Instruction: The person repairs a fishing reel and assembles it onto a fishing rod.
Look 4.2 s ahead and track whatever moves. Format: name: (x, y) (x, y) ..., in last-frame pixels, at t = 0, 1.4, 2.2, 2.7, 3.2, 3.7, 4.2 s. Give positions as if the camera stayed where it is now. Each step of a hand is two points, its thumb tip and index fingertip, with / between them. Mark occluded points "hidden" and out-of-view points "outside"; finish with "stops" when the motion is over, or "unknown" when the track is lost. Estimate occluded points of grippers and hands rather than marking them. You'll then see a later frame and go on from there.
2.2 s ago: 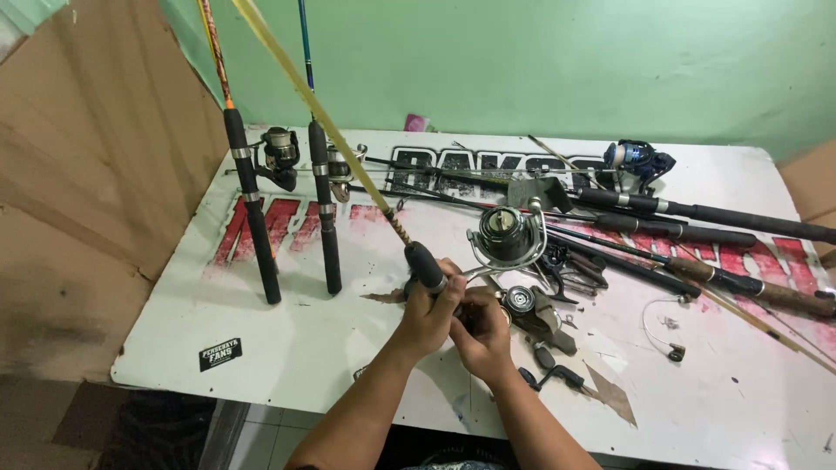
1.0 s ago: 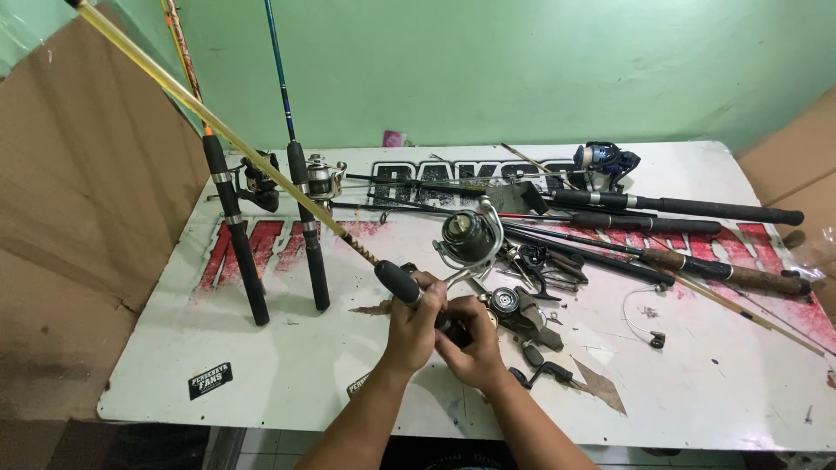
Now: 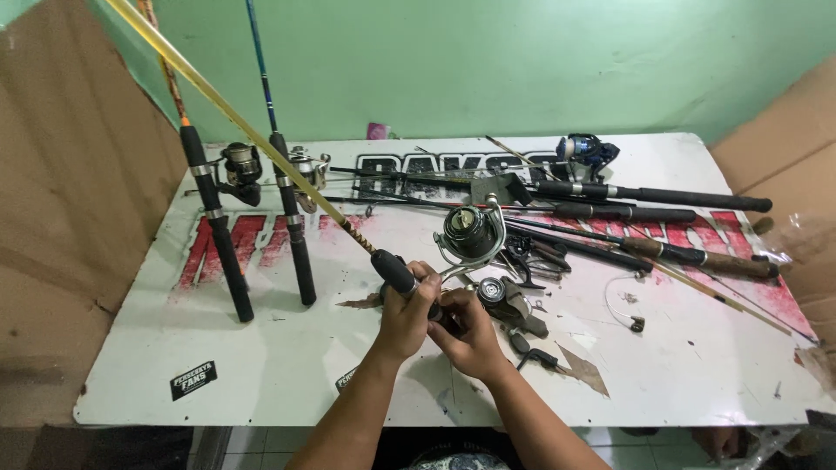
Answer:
large silver and black spinning reel: (470, 234) (482, 238) (482, 240) (488, 242) stops

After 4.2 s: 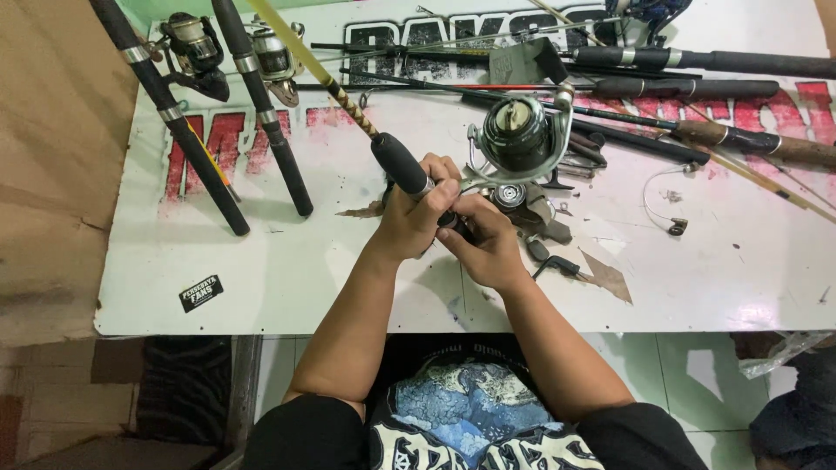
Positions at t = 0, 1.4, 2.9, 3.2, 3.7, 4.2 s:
yellow fishing rod with black grip: (398, 162) (390, 155) (383, 124) (388, 139) (412, 139) (420, 147)
large silver and black spinning reel: (519, 136) (515, 149) (497, 158) (510, 167) (531, 141) (541, 150)
left hand: (451, 186)/(443, 195) (444, 184)/(437, 190) (434, 139)/(434, 160) (440, 145)/(438, 168) (467, 149)/(461, 175) (474, 162)/(465, 181)
right hand: (442, 235)/(445, 214) (436, 238)/(446, 210) (447, 220)/(456, 192) (448, 220)/(447, 195) (450, 216)/(457, 200) (454, 218)/(461, 207)

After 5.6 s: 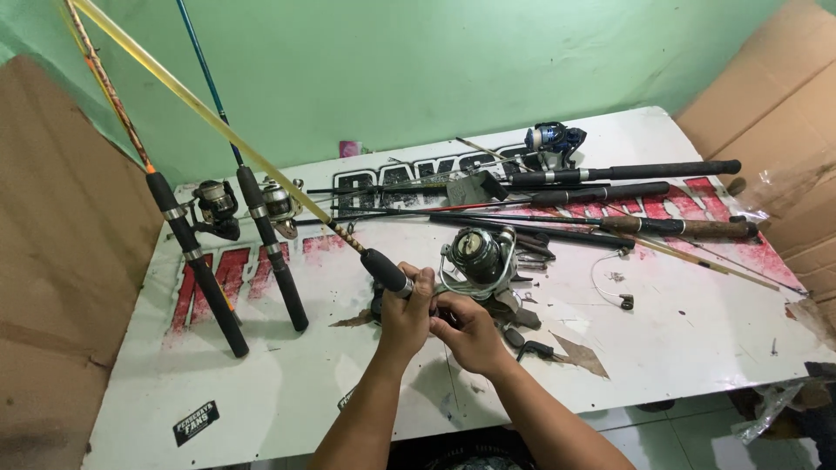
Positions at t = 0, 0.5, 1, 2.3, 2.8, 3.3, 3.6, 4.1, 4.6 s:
yellow fishing rod with black grip: (384, 270) (387, 274) (388, 279) (380, 268) (381, 263) (347, 216) (358, 220) (372, 240) (395, 257)
large silver and black spinning reel: (477, 257) (481, 260) (483, 262) (471, 253) (476, 250) (459, 211) (465, 216) (474, 237) (487, 244)
left hand: (426, 273)/(425, 288) (431, 277)/(427, 292) (416, 288)/(426, 288) (419, 267)/(422, 288) (420, 264)/(421, 284) (393, 227)/(404, 248) (403, 232)/(410, 253) (412, 245)/(417, 270) (429, 257)/(427, 282)
right hand: (427, 323)/(427, 310) (429, 327)/(433, 316) (429, 330)/(437, 321) (430, 320)/(428, 305) (423, 324)/(431, 298) (430, 322)/(428, 291) (426, 312)/(422, 298) (419, 313)/(424, 291) (427, 322)/(426, 305)

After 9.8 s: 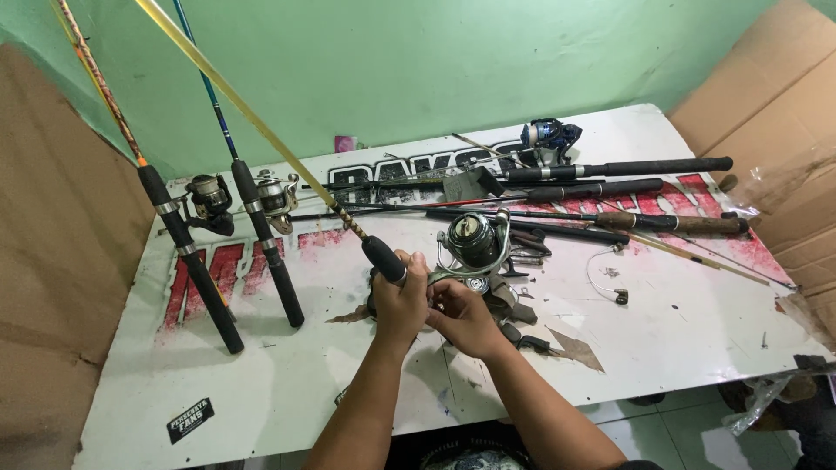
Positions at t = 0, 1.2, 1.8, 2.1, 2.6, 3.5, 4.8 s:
yellow fishing rod with black grip: (384, 258) (382, 247) (378, 243) (377, 244) (388, 246) (396, 262) (394, 265)
large silver and black spinning reel: (473, 242) (479, 243) (477, 240) (477, 242) (487, 247) (494, 264) (490, 262)
left hand: (417, 257)/(420, 276) (422, 255)/(419, 275) (420, 253)/(414, 272) (417, 253)/(410, 272) (426, 256)/(421, 276) (434, 265)/(430, 282) (432, 267)/(427, 285)

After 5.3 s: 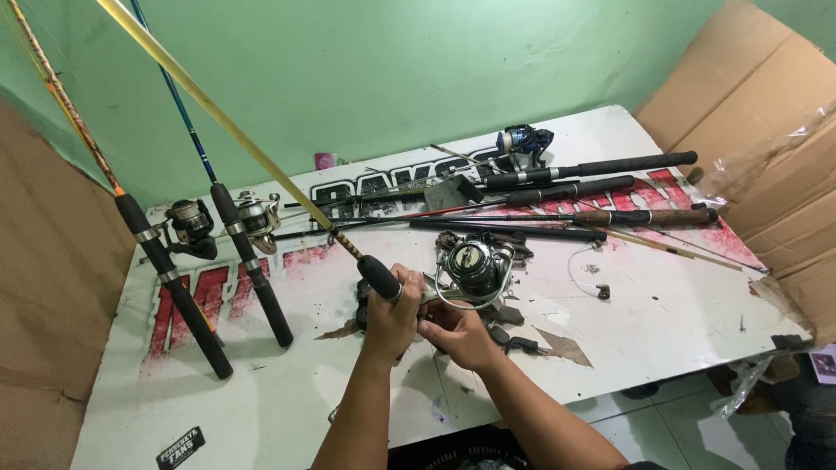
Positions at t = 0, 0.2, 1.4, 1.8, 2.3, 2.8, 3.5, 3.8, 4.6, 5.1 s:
yellow fishing rod with black grip: (379, 277) (381, 276) (383, 275) (377, 276) (376, 275) (370, 262) (359, 261) (358, 264) (353, 261) (360, 262)
large silver and black spinning reel: (473, 268) (476, 268) (478, 269) (475, 267) (471, 267) (469, 260) (459, 255) (458, 255) (453, 254) (459, 258)
left hand: (417, 275)/(412, 294) (417, 275)/(417, 292) (418, 275)/(417, 294) (415, 275)/(411, 296) (413, 275)/(412, 293) (409, 269)/(405, 285) (400, 265)/(394, 285) stops
right hand: (422, 326)/(417, 312) (419, 326)/(416, 308) (417, 330)/(413, 305) (419, 331)/(414, 307) (425, 323)/(416, 311) (413, 327)/(411, 311) (407, 318)/(402, 307) stops

